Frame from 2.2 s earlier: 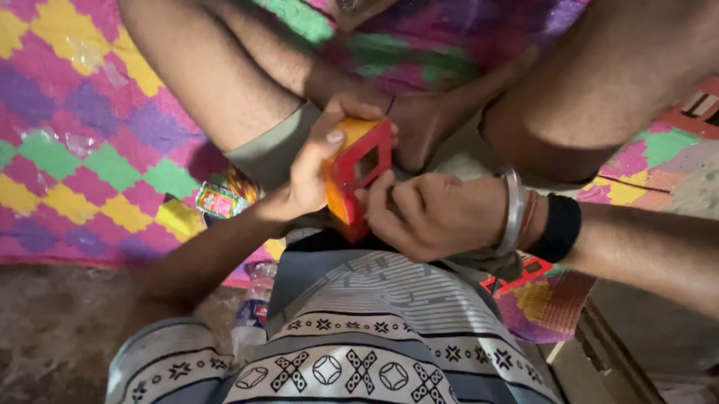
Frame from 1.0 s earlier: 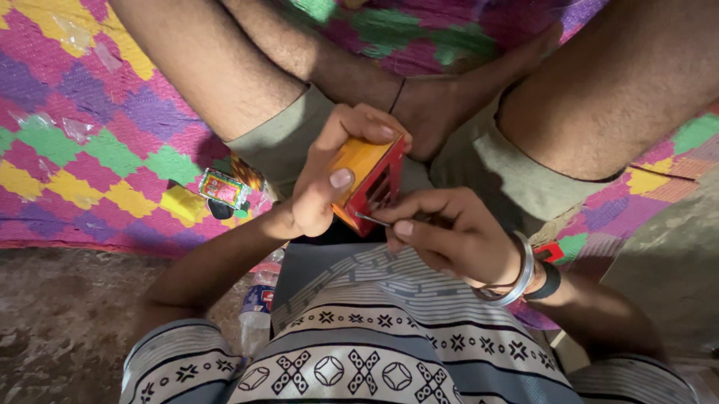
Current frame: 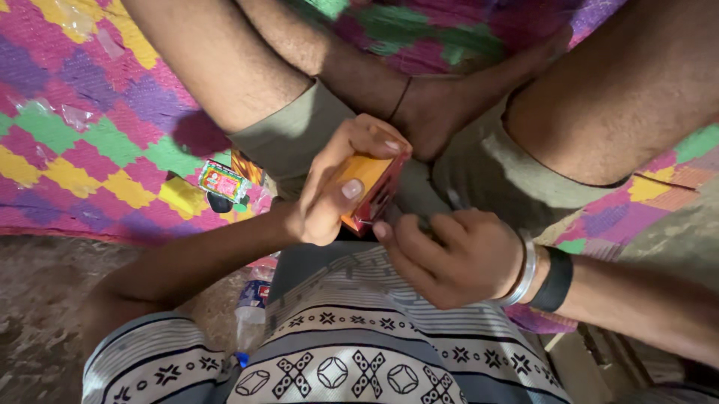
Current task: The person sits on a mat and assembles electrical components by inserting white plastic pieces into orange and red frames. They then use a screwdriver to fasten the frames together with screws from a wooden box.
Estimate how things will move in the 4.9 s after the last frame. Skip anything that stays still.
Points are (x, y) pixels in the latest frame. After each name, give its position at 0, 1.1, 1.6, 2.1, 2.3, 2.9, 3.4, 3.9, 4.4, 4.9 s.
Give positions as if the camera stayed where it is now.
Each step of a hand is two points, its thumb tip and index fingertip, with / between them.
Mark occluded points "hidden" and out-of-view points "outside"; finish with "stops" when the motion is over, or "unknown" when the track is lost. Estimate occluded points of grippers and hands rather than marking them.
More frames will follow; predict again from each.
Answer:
yellow-handled screwdriver: (413, 228) (417, 226) (415, 227) (412, 234) (413, 237) (419, 212) (423, 235) (421, 236) (417, 240) (420, 230)
left hand: (355, 186)/(386, 153) (362, 167)/(394, 131) (362, 171)/(391, 137) (361, 183)/(392, 146) (363, 179)/(393, 147) (354, 155)/(386, 126) (358, 175)/(389, 139) (362, 182)/(394, 147) (361, 190)/(389, 156) (357, 176)/(390, 145)
right hand: (408, 241)/(388, 225) (418, 232)/(395, 218) (416, 236)/(392, 220) (407, 241)/(390, 229) (409, 245)/(396, 232) (403, 206)/(421, 189) (420, 240)/(403, 222) (420, 242)/(396, 231) (408, 246)/(392, 235) (396, 225)/(416, 207)

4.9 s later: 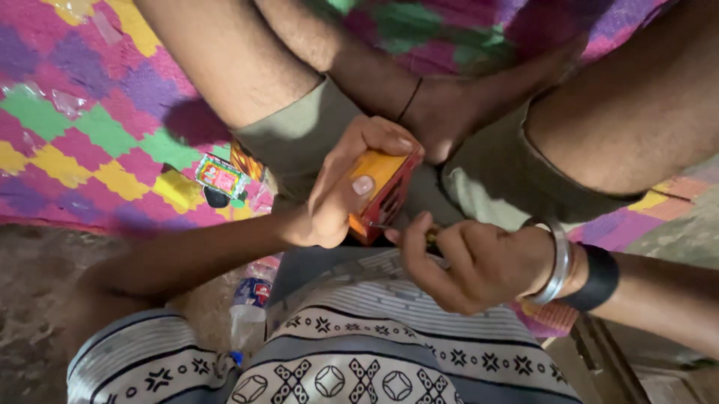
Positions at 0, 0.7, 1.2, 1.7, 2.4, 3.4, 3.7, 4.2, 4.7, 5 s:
yellow-handled screwdriver: (427, 236) (430, 231) (422, 240) (426, 241) (431, 235) (422, 238) (420, 242) (427, 257) (433, 243) (447, 238)
left hand: (366, 178)/(399, 147) (371, 173)/(402, 138) (369, 176)/(398, 144) (374, 190)/(402, 153) (367, 177)/(398, 150) (367, 174)/(396, 145) (367, 180)/(397, 146) (374, 198)/(401, 163) (371, 188)/(398, 156) (371, 184)/(399, 149)
right hand: (403, 229)/(424, 212) (426, 241)/(408, 223) (424, 240)/(399, 229) (417, 251)/(405, 239) (400, 226)/(434, 219) (417, 251)/(395, 234) (421, 247)/(397, 233) (417, 261)/(407, 250) (409, 234)/(428, 226) (422, 232)/(419, 224)

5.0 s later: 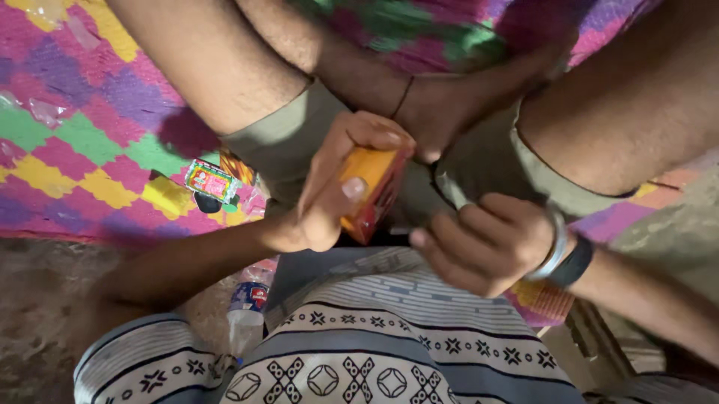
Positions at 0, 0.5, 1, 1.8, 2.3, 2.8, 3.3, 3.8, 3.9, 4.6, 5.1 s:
orange wooden switch box: (366, 185) (365, 187) (365, 189) (364, 197) (367, 190) (372, 187) (375, 188) (378, 187) stops
red faceplate with three cutouts: (382, 194) (383, 195) (383, 196) (383, 205) (382, 197) (390, 194) stops
yellow-handled screwdriver: (438, 236) (418, 244) (415, 245) (419, 259) (423, 242) (435, 247) (434, 246) (429, 246) (429, 245) (429, 250) (436, 231)
left hand: (360, 185)/(387, 148) (360, 191)/(384, 152) (358, 193)/(382, 154) (361, 204)/(386, 171) (359, 187)/(387, 156) (365, 187)/(393, 150) (370, 188)/(397, 150) (372, 189)/(400, 150) (373, 190)/(400, 151) (379, 188)/(403, 154) (378, 179)/(408, 150)
right hand: (413, 230)/(409, 223) (412, 254)/(395, 243) (414, 246)/(394, 243) (405, 263)/(395, 256) (395, 234)/(422, 227) (420, 256)/(411, 242) (417, 255)/(409, 242) (421, 253)/(407, 238) (421, 252)/(406, 237) (428, 257)/(406, 239) (412, 224)/(440, 215)

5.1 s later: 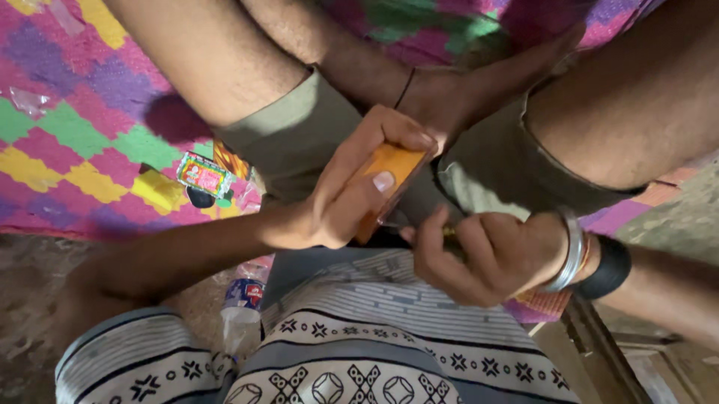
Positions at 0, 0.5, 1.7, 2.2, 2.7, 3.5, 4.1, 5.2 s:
orange wooden switch box: (386, 185) (364, 175) (360, 189) (369, 185) (386, 192) (371, 171) (370, 158) (374, 201)
red faceplate with three cutouts: (400, 193) (385, 186) (380, 200) (384, 194) (386, 185) (389, 171) (405, 164) (438, 178)
yellow-handled screwdriver: (444, 232) (438, 247) (422, 251) (429, 239) (441, 236) (430, 209) hidden (489, 126)
left hand: (383, 177)/(414, 146) (355, 164)/(390, 131) (353, 191)/(383, 155) (361, 187)/(393, 149) (377, 191)/(410, 154) (364, 154)/(386, 115) (350, 121)/(388, 100) (433, 117)/(457, 127)
right hand: (418, 225)/(448, 215) (422, 245)/(413, 226) (401, 258)/(396, 249) (413, 245)/(416, 238) (439, 207)/(443, 199) (363, 245)/(415, 152) (379, 222)/(433, 133) (497, 205)/(469, 177)

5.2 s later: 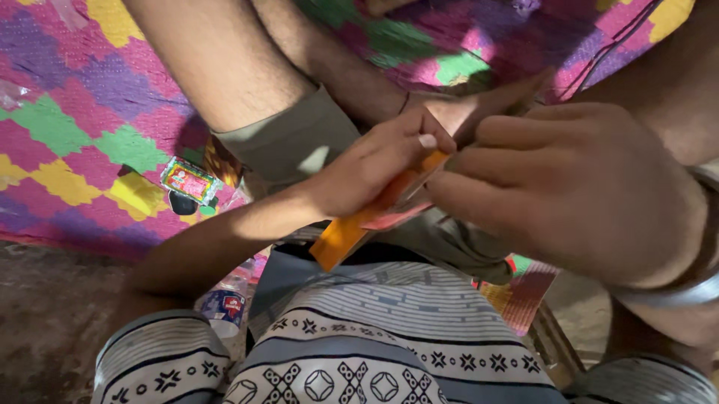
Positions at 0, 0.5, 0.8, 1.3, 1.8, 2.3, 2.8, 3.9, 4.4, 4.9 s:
orange wooden switch box: (368, 213) (368, 212) (364, 206) (342, 168) (393, 57) (398, 41) stops
red faceplate with three cutouts: (433, 193) (486, 174) (469, 171) (531, 173) (500, 118) (473, 116) (468, 118) (493, 116) (496, 116) (504, 118)
yellow-handled screwdriver: (477, 151) (556, 148) (581, 153) (617, 180) (572, 110) (533, 121) (526, 125) (553, 129) (558, 126) (563, 128)
small silver screw: hidden hidden hidden hidden (482, 59) (448, 67) (442, 72) (418, 67) (432, 68) (426, 63)
left hand: (426, 141)/(444, 152) (433, 140)/(442, 151) (399, 120)/(422, 131) (309, 68)/(365, 76) outside (435, 76)/(449, 62) (435, 79)/(447, 60) (407, 65)/(421, 51) (420, 70)/(441, 40) (415, 67)/(437, 32)
right hand: (482, 218)/(460, 193) (458, 221)/(456, 189) (482, 234)/(486, 214) (559, 170)/(567, 155) (546, 102)/(543, 94) (505, 105)/(498, 101) (496, 106)/(490, 112) (525, 105)/(523, 104) (533, 101)/(526, 100) (545, 104)/(538, 104)

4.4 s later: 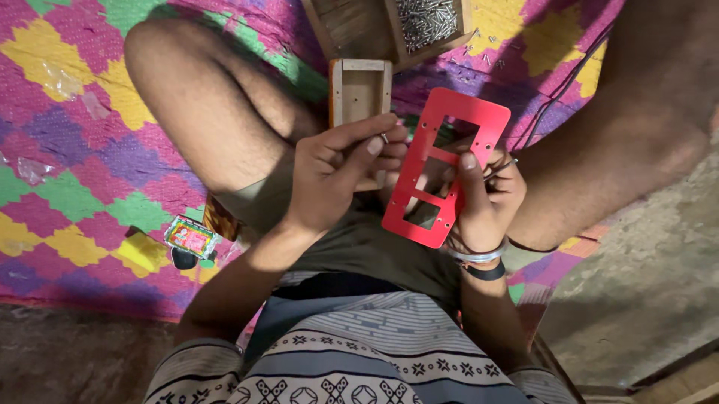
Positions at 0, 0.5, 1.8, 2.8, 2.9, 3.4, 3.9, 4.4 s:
orange wooden switch box: (361, 119) (361, 119) (361, 119) (360, 126) (369, 135) (384, 137) (380, 137) (366, 126)
red faceplate with three cutouts: (443, 168) (450, 170) (559, 236) (393, 145) (392, 141) (392, 139) (381, 138) (358, 126)
yellow-handled screwdriver: (491, 174) (496, 175) (607, 255) (436, 141) (435, 133) hidden hidden hidden
left hand: (374, 140)/(389, 117) (371, 138)/(386, 112) (525, 78)/(536, 63) (361, 95)/(341, 45) (363, 101)/(350, 52) (363, 108)/(359, 61) (353, 100)/(355, 56) (325, 87)/(345, 58)
right hand: (469, 156)/(464, 156) (479, 158)/(475, 158) (602, 247)/(586, 232) (414, 128)/(417, 124) (414, 125)/(416, 118) (413, 121)/(432, 93) (407, 129)/(429, 94) (381, 159)/(416, 111)

